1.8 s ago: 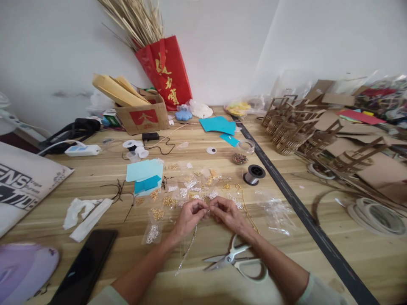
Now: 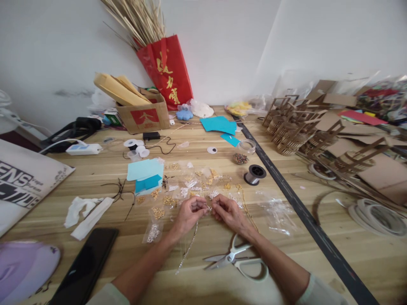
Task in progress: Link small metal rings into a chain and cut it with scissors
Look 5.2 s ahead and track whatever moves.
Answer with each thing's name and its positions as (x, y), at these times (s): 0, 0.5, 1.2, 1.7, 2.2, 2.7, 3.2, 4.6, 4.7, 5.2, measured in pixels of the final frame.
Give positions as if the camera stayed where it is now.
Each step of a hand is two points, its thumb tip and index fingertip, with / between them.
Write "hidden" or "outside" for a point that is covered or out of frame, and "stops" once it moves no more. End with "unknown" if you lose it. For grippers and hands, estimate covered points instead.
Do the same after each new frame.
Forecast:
left hand: (209, 211)/(207, 204) (210, 212)/(208, 206) (212, 210)/(211, 208) (210, 210)/(209, 213) (210, 212)/(210, 212) (211, 210)/(210, 213) (208, 205)/(207, 210) (210, 210)/(210, 213) (209, 208)/(209, 212) (206, 209)/(205, 208)

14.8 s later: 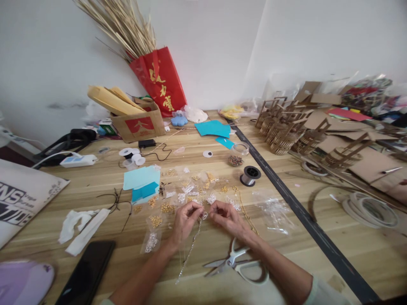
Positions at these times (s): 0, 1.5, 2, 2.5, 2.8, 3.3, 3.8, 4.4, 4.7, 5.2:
left hand: (204, 209)/(204, 214) (206, 210)/(203, 211) (207, 212)/(203, 213) (208, 215)/(206, 215) (209, 218)/(207, 215) (206, 217)/(206, 220) (207, 218)/(207, 221) (210, 217)/(207, 221) stops
right hand: (209, 214)/(211, 218) (209, 214)/(210, 220) (210, 220)/(203, 219) (209, 219)/(207, 222) (210, 218)/(208, 222) (209, 217)/(209, 222) (209, 217)/(208, 221) (210, 221)/(202, 217) (209, 219)/(204, 220) (209, 217)/(208, 222)

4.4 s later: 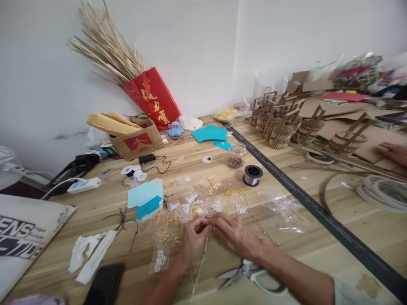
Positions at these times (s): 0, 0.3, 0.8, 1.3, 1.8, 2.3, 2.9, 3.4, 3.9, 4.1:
silver ring chain: (202, 260) (202, 259) (203, 258) (202, 260) (201, 263) (200, 265) (198, 272) (198, 273) (200, 266) (200, 264)
left hand: (216, 225)/(214, 230) (214, 224)/(213, 230) (213, 223)/(213, 230) (213, 225)/(216, 230) (213, 229)/(215, 230) (211, 226)/(214, 230) (218, 237)/(224, 235) (216, 233)/(219, 237) (215, 229)/(217, 232) (216, 228)/(218, 232)
right hand: (216, 230)/(208, 226) (215, 228)/(211, 230) (215, 226)/(215, 231) (216, 224)/(216, 229) (216, 225)/(216, 230) (215, 225)/(217, 230) (219, 236)/(222, 239) (218, 236)/(220, 237) (215, 227)/(220, 232) (215, 227)/(219, 231)

